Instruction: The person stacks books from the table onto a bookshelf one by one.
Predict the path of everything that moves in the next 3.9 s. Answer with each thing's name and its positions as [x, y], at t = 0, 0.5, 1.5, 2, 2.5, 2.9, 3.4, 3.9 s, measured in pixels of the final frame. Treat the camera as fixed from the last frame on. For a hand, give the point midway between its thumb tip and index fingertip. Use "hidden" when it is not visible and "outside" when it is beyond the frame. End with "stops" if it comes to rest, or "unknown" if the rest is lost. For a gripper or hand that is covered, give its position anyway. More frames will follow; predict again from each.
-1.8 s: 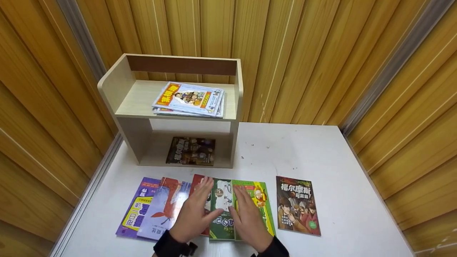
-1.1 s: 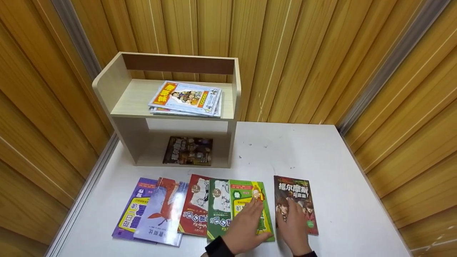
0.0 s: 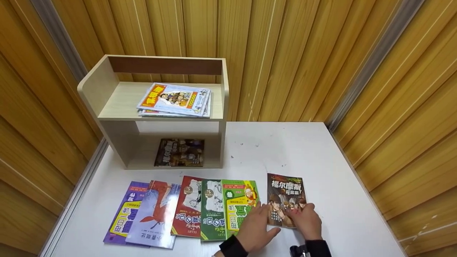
brown detective comic book: [287, 200] [284, 201] [229, 217] [218, 204] [210, 201] [204, 188] [192, 172] [175, 119]
left hand: [278, 219] [264, 203] [222, 193] [198, 189] [187, 194] [179, 192] [169, 184] [149, 130]
right hand: [299, 213] [302, 208] [248, 210] [245, 195] [238, 196] [236, 195] [226, 179] [206, 129]

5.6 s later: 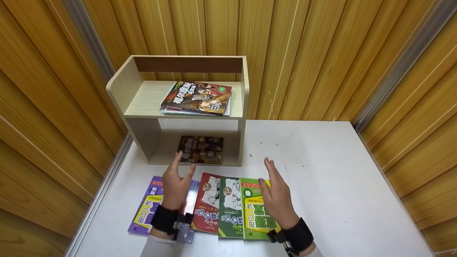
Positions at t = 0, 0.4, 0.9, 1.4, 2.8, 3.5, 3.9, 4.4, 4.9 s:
lime green and yellow book: [260, 208] [260, 208] [260, 208] [262, 204] [249, 220] [248, 198] [234, 189] [222, 180] [201, 145]
left hand: [192, 162] [229, 197] [261, 220] [256, 217] [236, 202] [221, 197] [204, 194] [196, 191] [176, 159]
right hand: [266, 171] [279, 194] [286, 202] [285, 203] [274, 205] [277, 194] [273, 188] [255, 190] [240, 157]

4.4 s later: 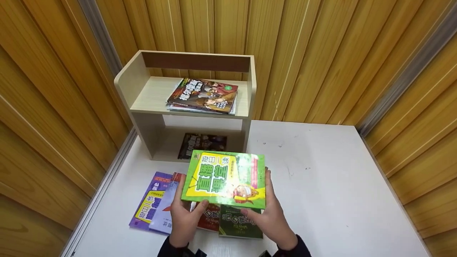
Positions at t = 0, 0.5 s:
lime green and yellow book: [225, 178] [206, 142]
left hand: [198, 188] [180, 155]
right hand: [258, 190] [244, 156]

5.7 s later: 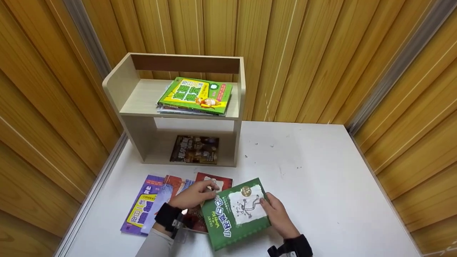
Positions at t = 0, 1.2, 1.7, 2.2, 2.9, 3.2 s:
dark green Wimpy Kid book: [237, 214] [229, 187] [215, 183] [198, 167] [186, 122] [188, 94]
left hand: [222, 195] [208, 193] [194, 191] [176, 177] [159, 133] [163, 102]
right hand: [262, 199] [263, 192] [247, 190] [235, 176] [224, 132] [223, 103]

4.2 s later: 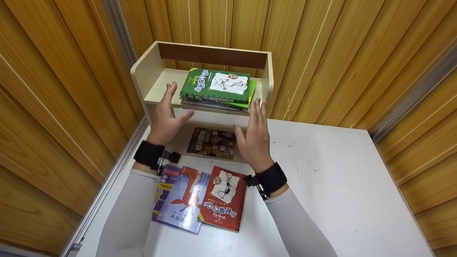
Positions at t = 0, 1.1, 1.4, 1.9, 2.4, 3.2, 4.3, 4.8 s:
red Wimpy Kid book: [224, 198] [224, 198] [224, 198] [226, 198] [225, 196] [229, 195] [250, 208] [250, 200]
left hand: [189, 100] [217, 199] [218, 208] [215, 216] [213, 213] [208, 195] [227, 190] [231, 197]
right hand: [248, 116] [249, 188] [247, 193] [246, 195] [245, 197] [261, 191] [276, 195] [279, 196]

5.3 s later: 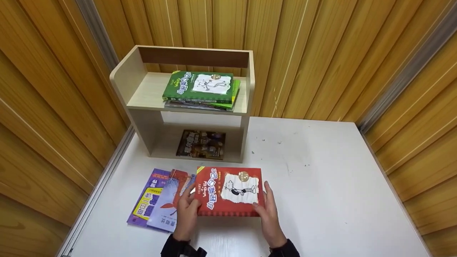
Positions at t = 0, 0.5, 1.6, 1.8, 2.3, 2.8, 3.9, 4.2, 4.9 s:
red Wimpy Kid book: [228, 191] [213, 189] [205, 132] [204, 138] [203, 145] stops
lavender book with red fox: [176, 201] [176, 201] [176, 201] [176, 201] [176, 201] [176, 201] [176, 201] [178, 202] [188, 206]
left hand: [200, 192] [194, 193] [192, 140] [189, 142] [186, 150] [191, 172] [173, 210] [170, 209] [180, 196]
right hand: [263, 192] [242, 196] [224, 139] [224, 143] [220, 153] [217, 176] [200, 203] [202, 203] [224, 185]

